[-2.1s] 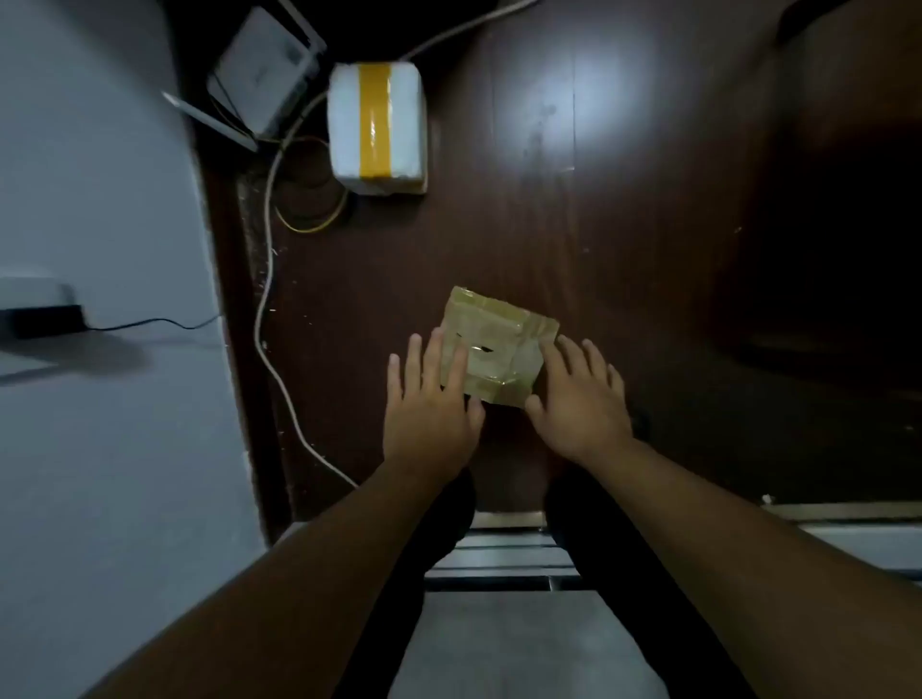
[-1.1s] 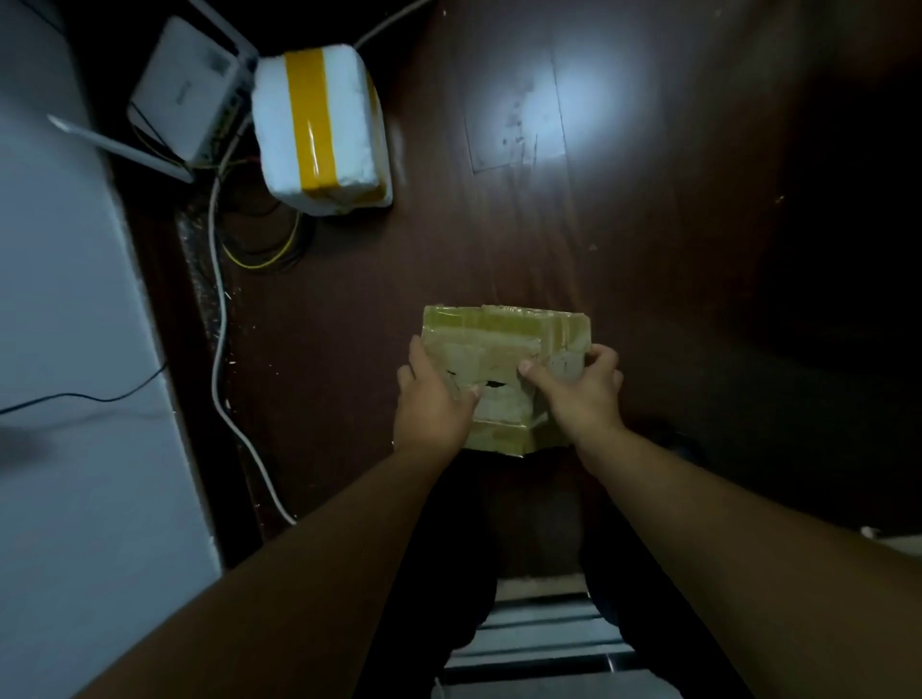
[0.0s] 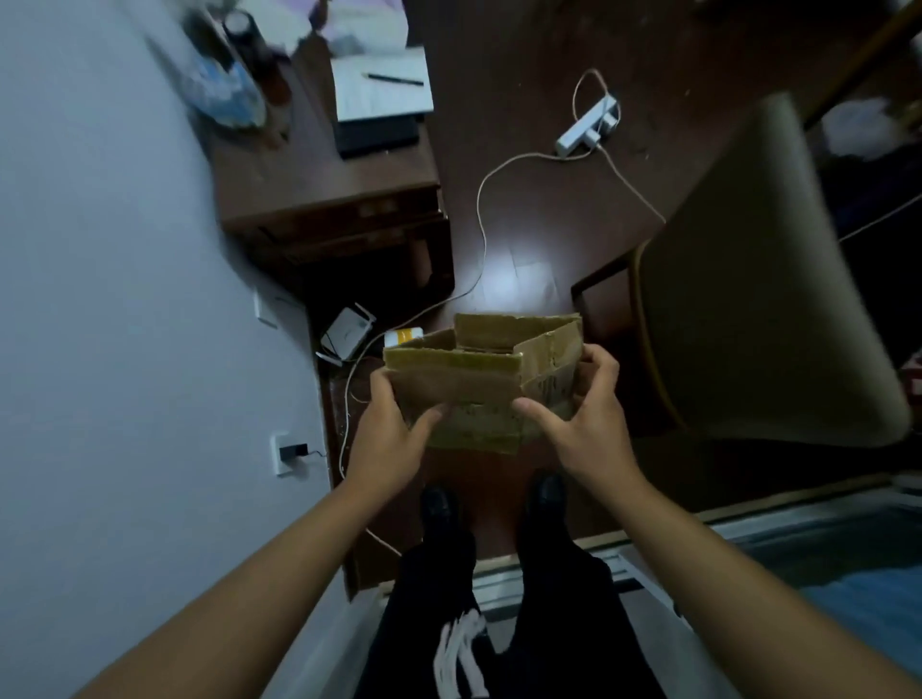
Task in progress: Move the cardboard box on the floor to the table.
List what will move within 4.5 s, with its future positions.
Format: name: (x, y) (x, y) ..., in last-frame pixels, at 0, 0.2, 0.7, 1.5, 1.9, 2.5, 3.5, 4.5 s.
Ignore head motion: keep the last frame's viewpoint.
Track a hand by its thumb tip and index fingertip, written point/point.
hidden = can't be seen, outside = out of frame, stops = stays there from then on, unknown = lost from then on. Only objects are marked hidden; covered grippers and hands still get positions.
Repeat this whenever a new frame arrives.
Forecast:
small cardboard box: (483, 380) (479, 363) (564, 308) (623, 103) outside outside outside outside
left hand: (443, 404)/(411, 373) (430, 388)/(396, 353) (501, 300)/(471, 242) (583, 118)/(569, 56) outside outside outside outside
right hand: (515, 405)/(572, 344) (524, 386)/(592, 315) (627, 327)/(680, 271) (657, 134)/(696, 63) (632, 3)/outside outside outside outside

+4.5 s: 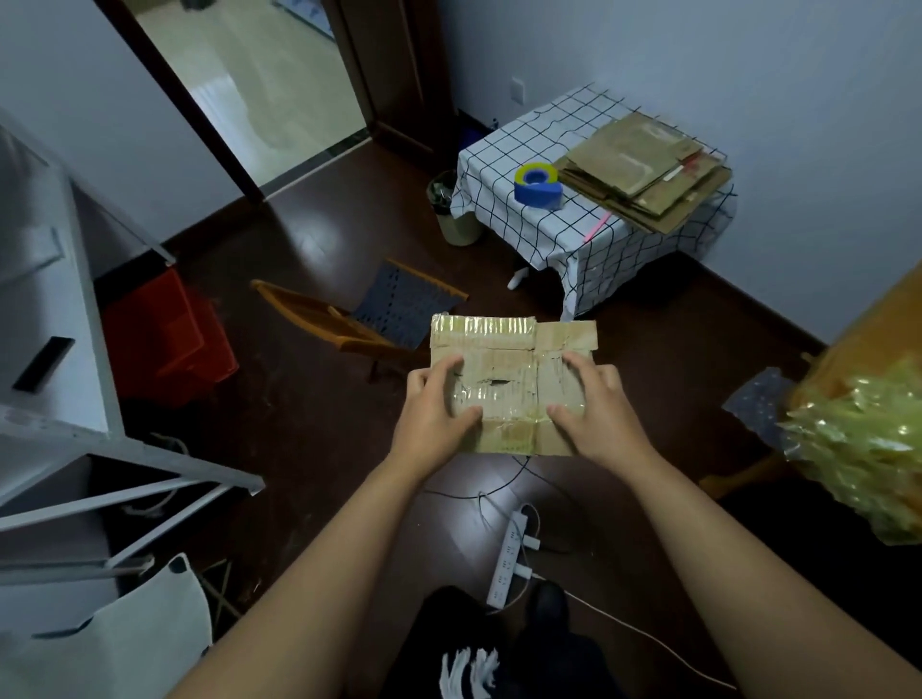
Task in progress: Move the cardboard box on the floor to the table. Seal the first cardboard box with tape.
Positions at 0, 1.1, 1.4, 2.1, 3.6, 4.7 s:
small cardboard box: (511, 385) (435, 187) (460, 153) (533, 77) (518, 86) (542, 130)
left hand: (481, 403)/(461, 354) (409, 198)/(401, 165) (434, 163)/(429, 134) (513, 83)/(506, 57) (511, 75)/(509, 72) (529, 122)/(530, 115)
right hand: (549, 401)/(563, 348) (460, 197)/(476, 159) (484, 165)/(501, 130) (557, 88)/(568, 63) (527, 98)/(547, 85) (548, 133)/(570, 115)

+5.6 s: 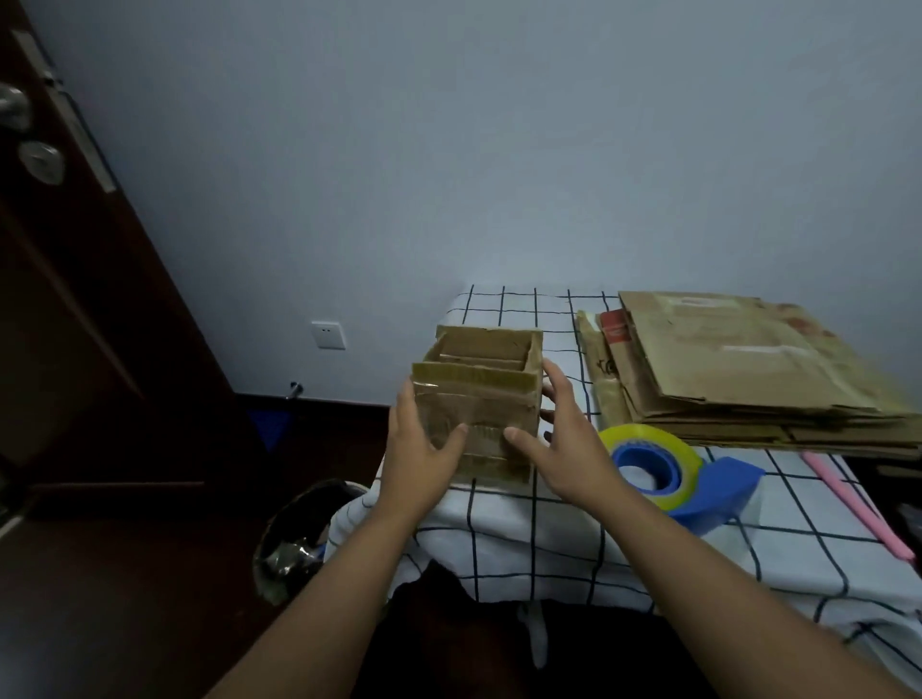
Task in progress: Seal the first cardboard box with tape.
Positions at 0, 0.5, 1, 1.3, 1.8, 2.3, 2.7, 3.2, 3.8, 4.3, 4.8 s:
small cardboard box: (480, 406) (495, 419) (493, 421) (495, 418) (502, 429) stops
left hand: (465, 425)/(424, 373) (477, 435)/(454, 400) (456, 401)/(458, 403) (459, 405)/(435, 350) (472, 403)/(476, 377) (491, 427)/(481, 385) (499, 431)/(483, 388) (503, 449)/(485, 394) (511, 450)/(506, 390) (524, 449)/(521, 384) (526, 443)/(522, 385)
right hand: (504, 429)/(541, 353) (525, 442)/(531, 381) (534, 407)/(527, 386) (528, 411)/(564, 357) (523, 411)/(532, 379) (553, 433)/(569, 370) (611, 510)/(632, 482) (643, 503)/(717, 458) (615, 510)/(669, 457) (623, 512)/(646, 483) (645, 509)/(674, 476)

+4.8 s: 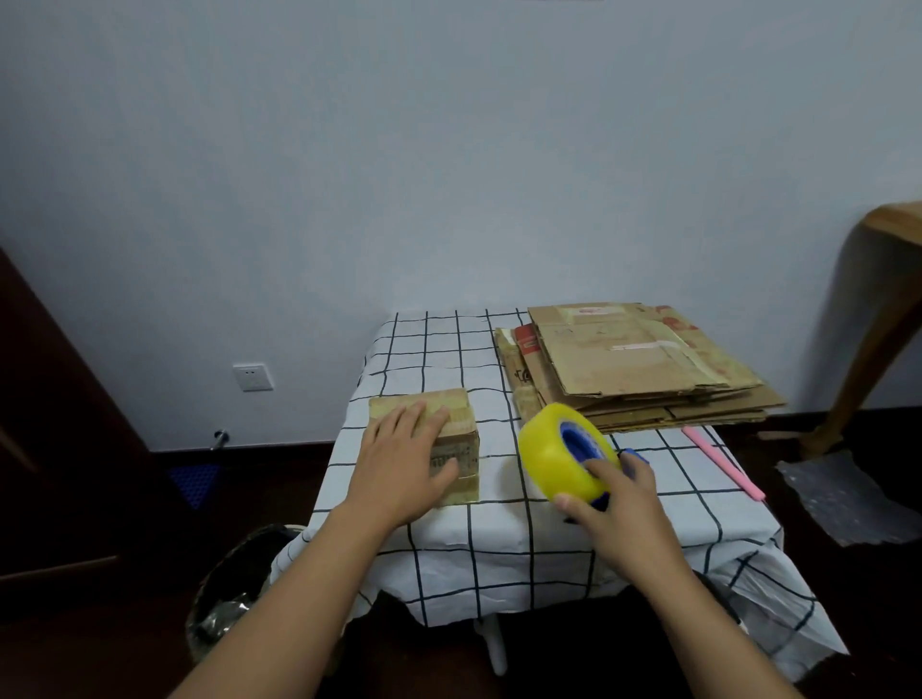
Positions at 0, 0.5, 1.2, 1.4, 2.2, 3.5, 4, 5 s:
blue tape dispenser with yellow tape roll: (572, 455) (493, 330) (436, 322) (429, 323) (439, 323) (435, 343) (451, 348) (489, 356)
left hand: (452, 456)/(444, 404) (413, 396)/(428, 391) (403, 360)/(427, 370) (400, 368)/(424, 372) (399, 358)/(400, 345) (326, 358)/(341, 347) (320, 386)/(333, 400) (320, 395)/(324, 395)
right hand: (558, 498)/(580, 465) (504, 370)/(493, 349) (441, 358)/(431, 345) (444, 348)/(430, 341) (435, 345)/(475, 318) (423, 367)/(437, 347) (462, 312)/(425, 305) (472, 389)/(462, 316)

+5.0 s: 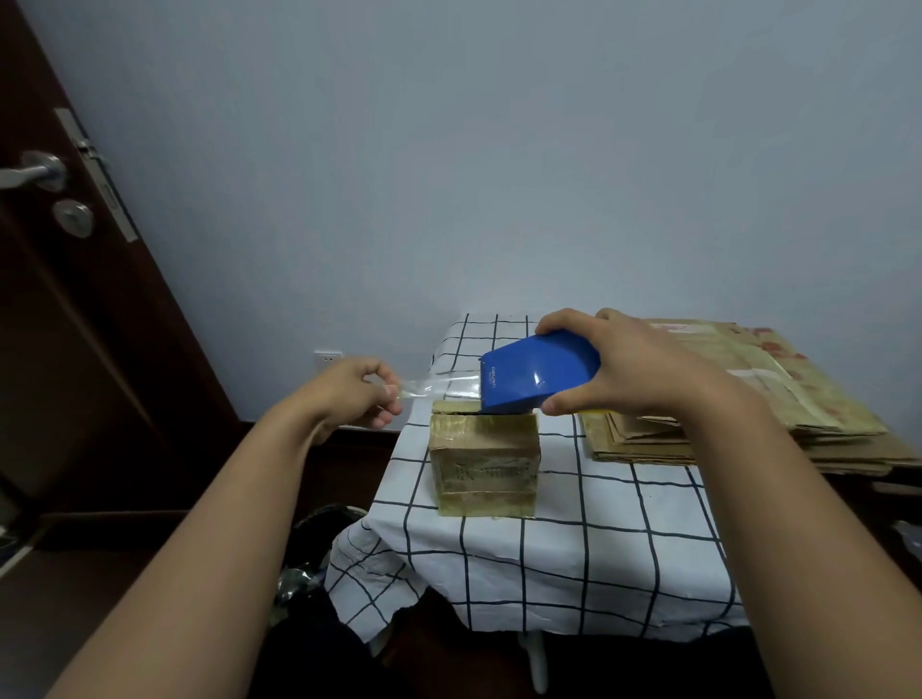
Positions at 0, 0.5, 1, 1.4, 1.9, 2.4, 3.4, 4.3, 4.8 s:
small cardboard box: (486, 460) (486, 460) (486, 460) (486, 460) (482, 455) (482, 456) (484, 455) (472, 444) (470, 444)
blue tape dispenser with yellow tape roll: (559, 372) (567, 373) (576, 379) (583, 393) (590, 390) (583, 393) (579, 400) (568, 423) (558, 436)
left hand: (389, 394)/(393, 395) (396, 392)/(397, 398) (396, 406)/(403, 410) (405, 391)/(412, 396) (412, 392)/(424, 394) (411, 402)/(420, 406) (478, 428)/(459, 399) (495, 467)/(482, 395) (507, 446)/(489, 384)
right hand: (539, 408)/(534, 331) (556, 388)/(544, 326) (559, 387)/(549, 331) (553, 395)/(543, 344) (561, 386)/(554, 339) (554, 392)/(544, 347) (553, 396)/(545, 352) (537, 415)/(544, 366) (535, 421)/(533, 375)

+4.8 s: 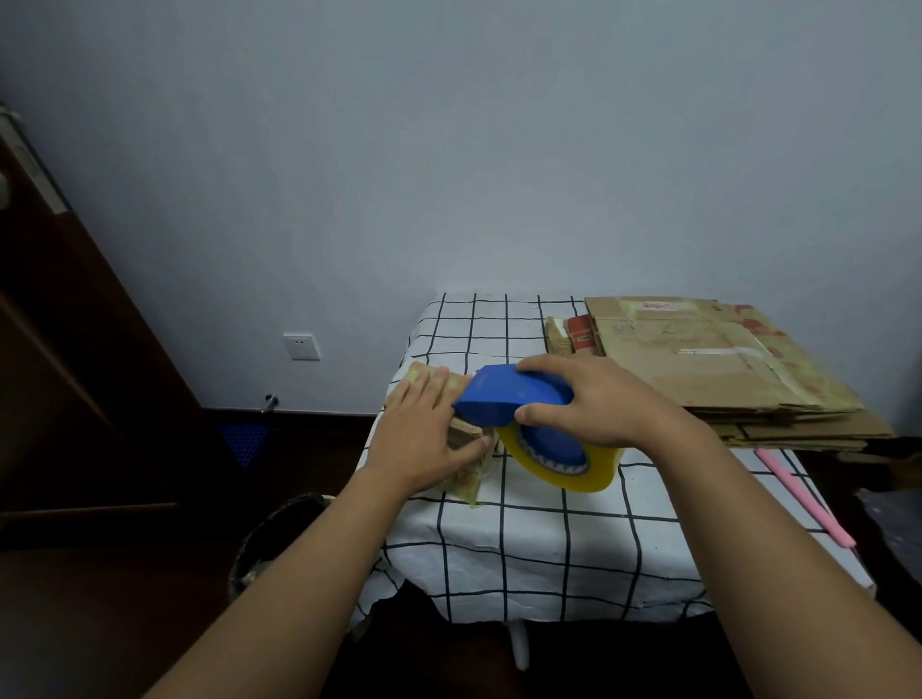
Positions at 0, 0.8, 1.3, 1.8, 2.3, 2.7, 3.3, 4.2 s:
blue tape dispenser with yellow tape roll: (540, 424) (539, 430) (564, 445) (598, 471) (582, 467) (578, 462) (581, 461) (604, 461)
left hand: (486, 434)/(466, 368) (486, 434)/(471, 379) (483, 435)/(468, 377) (491, 447)/(490, 381) (484, 447)/(498, 386) (486, 444)/(504, 402) (491, 443)/(503, 406) (475, 438)/(473, 377)
right hand: (515, 408)/(513, 358) (498, 416)/(503, 361) (529, 430)/(531, 370) (559, 458)/(555, 394) (539, 451)/(533, 395) (524, 436)/(524, 398) (521, 435)/(535, 414) (556, 439)/(560, 393)

